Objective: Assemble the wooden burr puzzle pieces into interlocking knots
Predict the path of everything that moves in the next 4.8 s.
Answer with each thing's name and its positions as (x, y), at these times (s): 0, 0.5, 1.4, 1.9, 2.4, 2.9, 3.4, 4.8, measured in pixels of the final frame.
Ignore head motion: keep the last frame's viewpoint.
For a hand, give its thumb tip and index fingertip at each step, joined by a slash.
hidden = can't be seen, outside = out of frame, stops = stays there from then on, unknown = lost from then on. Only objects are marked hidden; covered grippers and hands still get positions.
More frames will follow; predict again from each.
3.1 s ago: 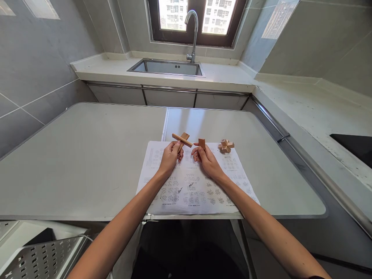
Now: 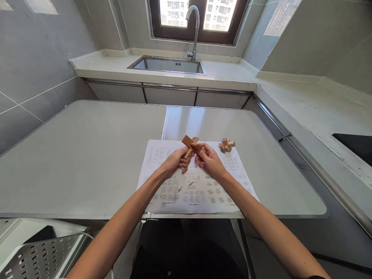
crossed wooden puzzle pieces: (191, 147) (190, 147) (191, 150) (191, 148) (193, 143) (197, 140) (200, 139) (208, 138)
flat wooden puzzle slat: (189, 143) (188, 144) (188, 146) (188, 146) (192, 142) (196, 139) (200, 138) (207, 138)
left hand: (189, 147)/(192, 157) (197, 156)/(191, 159) (198, 158)/(186, 166) (196, 159)/(192, 163) (197, 159)/(192, 158) stops
right hand: (197, 147)/(194, 149) (195, 148)/(195, 151) (196, 152)/(194, 156) (194, 151)/(194, 156) (198, 146)/(198, 152) (201, 144)/(203, 149) (204, 143)/(208, 149) (208, 140)/(211, 145)

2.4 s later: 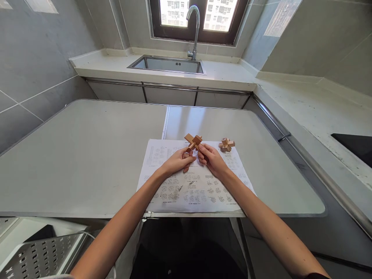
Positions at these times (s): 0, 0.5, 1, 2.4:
crossed wooden puzzle pieces: (194, 143) (197, 140) (200, 138) (208, 138)
flat wooden puzzle slat: (192, 141) (196, 139) (200, 137) (207, 137)
right hand: (199, 145)/(198, 151) (202, 143)/(203, 149) (204, 142)/(208, 148) (208, 139)/(211, 144)

